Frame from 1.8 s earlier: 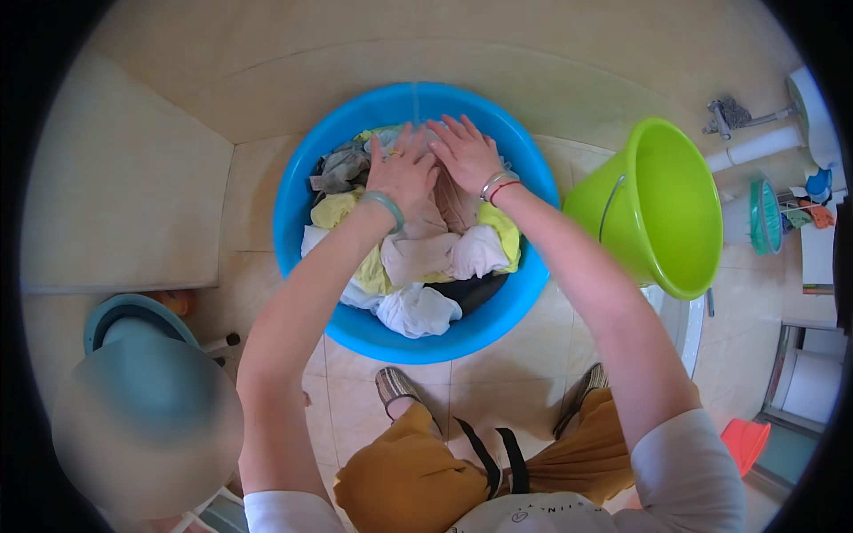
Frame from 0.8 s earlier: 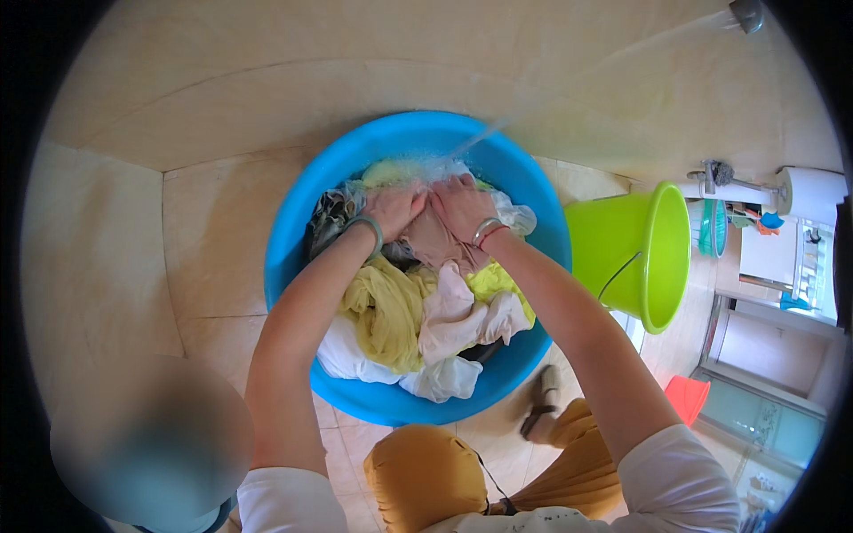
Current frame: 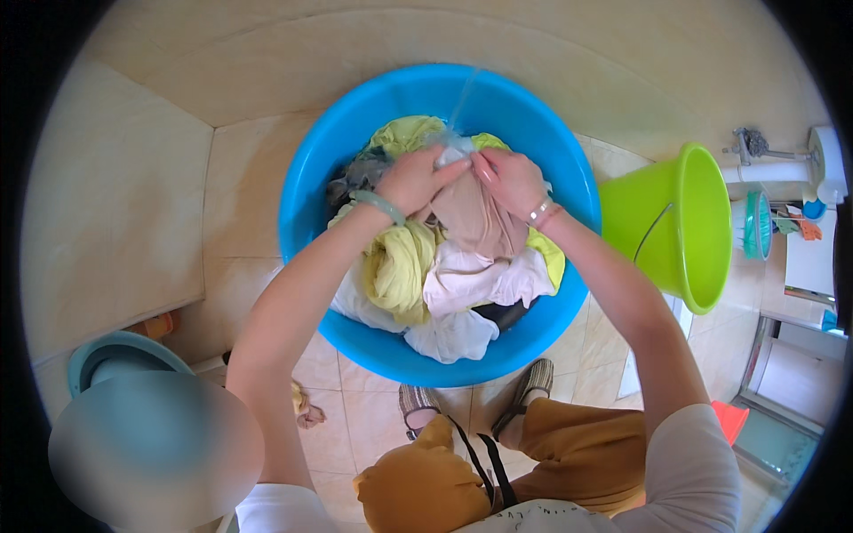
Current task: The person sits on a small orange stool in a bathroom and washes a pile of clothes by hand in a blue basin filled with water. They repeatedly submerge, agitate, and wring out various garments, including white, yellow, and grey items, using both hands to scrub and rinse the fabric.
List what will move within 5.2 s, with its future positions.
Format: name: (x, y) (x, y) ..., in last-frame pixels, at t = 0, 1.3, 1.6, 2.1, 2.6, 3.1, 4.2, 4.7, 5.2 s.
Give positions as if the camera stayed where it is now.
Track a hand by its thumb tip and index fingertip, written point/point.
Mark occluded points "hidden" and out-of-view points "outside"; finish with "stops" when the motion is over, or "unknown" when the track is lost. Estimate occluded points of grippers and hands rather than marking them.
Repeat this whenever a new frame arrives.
white shirt: hidden (496, 281) (496, 281) (496, 281) (496, 281) (496, 281) (496, 281) (553, 235) (499, 204)
beige garment: (476, 216) (494, 325) (494, 338) stops
thin off-white garment: (453, 149) (443, 156) (454, 165) (432, 163) (435, 185) (427, 165) (445, 166) (445, 166) hidden
bright yellow garment: (546, 253) (516, 185) (522, 185) (494, 212) (488, 211) (489, 201) stops
left hand: (467, 169)/(449, 169) (472, 322)/(465, 274) (473, 231)/(468, 219) (437, 186)/(422, 173) (435, 194)/(413, 206) (422, 188)/(410, 181) (413, 179)/(407, 155) (481, 196)/(490, 191) (414, 163)/(431, 164)
right hand: (474, 160)/(479, 165) (424, 216)/(443, 207) (443, 234)/(459, 224) (446, 185)/(449, 171) (446, 191)/(455, 196) (465, 170)/(467, 162) (512, 277)/(502, 240) (641, 213)/(634, 196) (638, 135)/(621, 128)

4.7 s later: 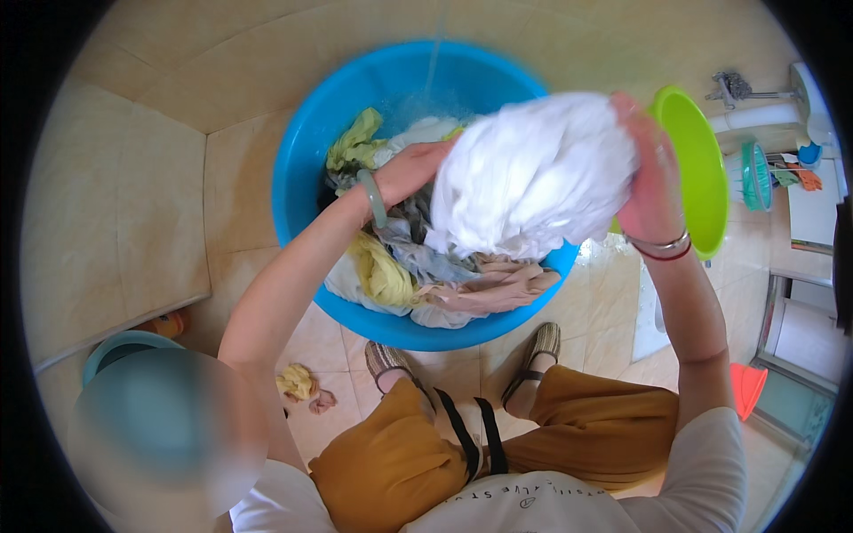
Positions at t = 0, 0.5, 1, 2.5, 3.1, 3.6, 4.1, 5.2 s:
white shirt: (533, 176) (477, 155) (443, 172) (432, 155) (405, 130) (424, 153) (425, 140) (425, 128)
left hand: (460, 150)/(470, 149) (393, 128)/(411, 130) (392, 188)/(407, 167) (423, 168)/(418, 169) (382, 155)/(382, 113) (415, 176)/(413, 149) (413, 138)/(403, 122) (436, 287)/(438, 223)
right hand: (607, 130)/(599, 118) (602, 72)/(585, 70) (494, 199)/(499, 157) (448, 165)/(450, 157) (433, 113)/(429, 106) (461, 171)/(452, 134) (422, 139)/(432, 122) (461, 269)/(456, 211)

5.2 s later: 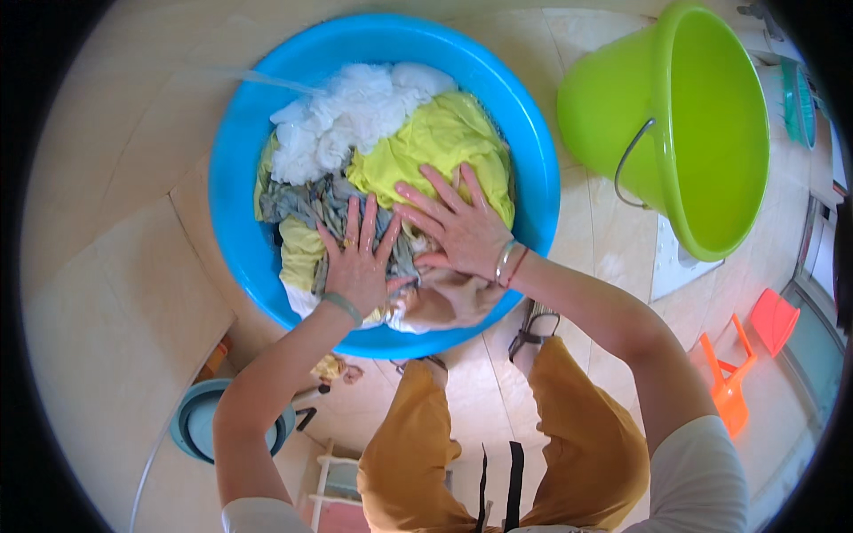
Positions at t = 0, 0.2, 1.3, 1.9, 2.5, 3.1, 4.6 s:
left hand: (408, 278)/(393, 212) (404, 266)/(392, 208) (572, 418)/(606, 359) (714, 441)/(715, 423) (733, 421)/(728, 418) (737, 358)/(728, 353) (705, 384)/(694, 371)
right hand: (422, 265)/(402, 205) (417, 252)/(396, 203) (675, 405)/(670, 368) (695, 461)/(705, 439) (694, 472)/(701, 456) (711, 444)/(709, 430) (716, 443)/(716, 438)

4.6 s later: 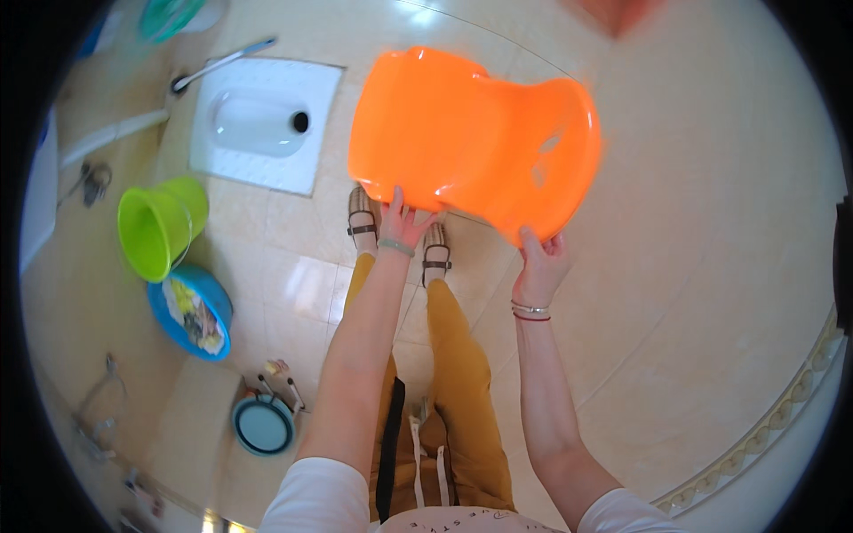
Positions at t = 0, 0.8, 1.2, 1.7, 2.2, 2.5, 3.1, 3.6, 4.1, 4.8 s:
orange plastic chair: (473, 144) (266, 334) (291, 371) (304, 353) (302, 364) (307, 373) (326, 382) stops
left hand: (396, 187)/(397, 183) (267, 366)/(282, 348) (274, 384)/(287, 373) (275, 378)/(289, 368) (282, 378)/(295, 369) (288, 386)/(304, 376) (298, 391)/(312, 382) (308, 383)/(316, 374) (224, 383)/(216, 367) (180, 374)/(173, 359)
right hand: (526, 227)/(540, 212) (295, 397)/(295, 376) (310, 428)/(315, 411) (303, 427)/(313, 430) (242, 324)/(262, 313) (250, 337)/(269, 324) (280, 345)/(298, 335) (284, 342)/(307, 328) (186, 336)/(198, 338) (154, 323)/(163, 329)

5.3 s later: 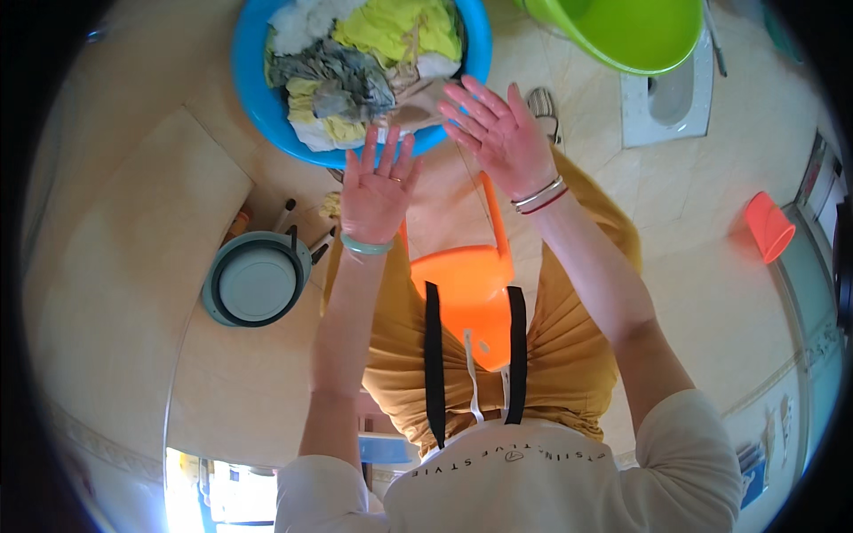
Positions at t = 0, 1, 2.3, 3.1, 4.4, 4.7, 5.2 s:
left hand: (347, 152)/(374, 124) (304, 130)/(332, 98) (370, 218)/(390, 189) (378, 230)/(396, 200) (388, 95)/(373, 69) (387, 124)/(377, 92) (334, 40)/(313, 18)
right hand: (517, 84)/(464, 80) (481, 76)/(430, 67) (448, 185)/(424, 175) (465, 196)/(443, 188) (396, 100)/(391, 69) (391, 124)/(388, 95) (354, 24)/outside

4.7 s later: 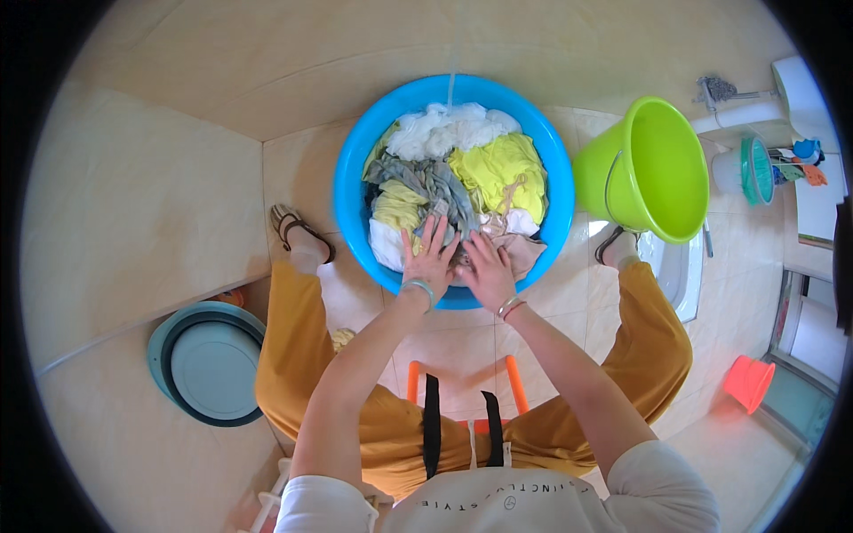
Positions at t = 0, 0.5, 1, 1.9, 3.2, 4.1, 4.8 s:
left hand: (455, 269)/(459, 234) (444, 169)/(437, 139) (382, 132)/(391, 100) (446, 150)/(452, 124) (439, 175)/(423, 132) (434, 153)/(436, 135) (435, 143)/(429, 140)
right hand: (462, 269)/(469, 240) (467, 163)/(474, 136) (465, 182)/(465, 157) (462, 165)/(463, 139) (463, 148)/(460, 135) (454, 152)/(460, 126) (452, 148)/(453, 144)

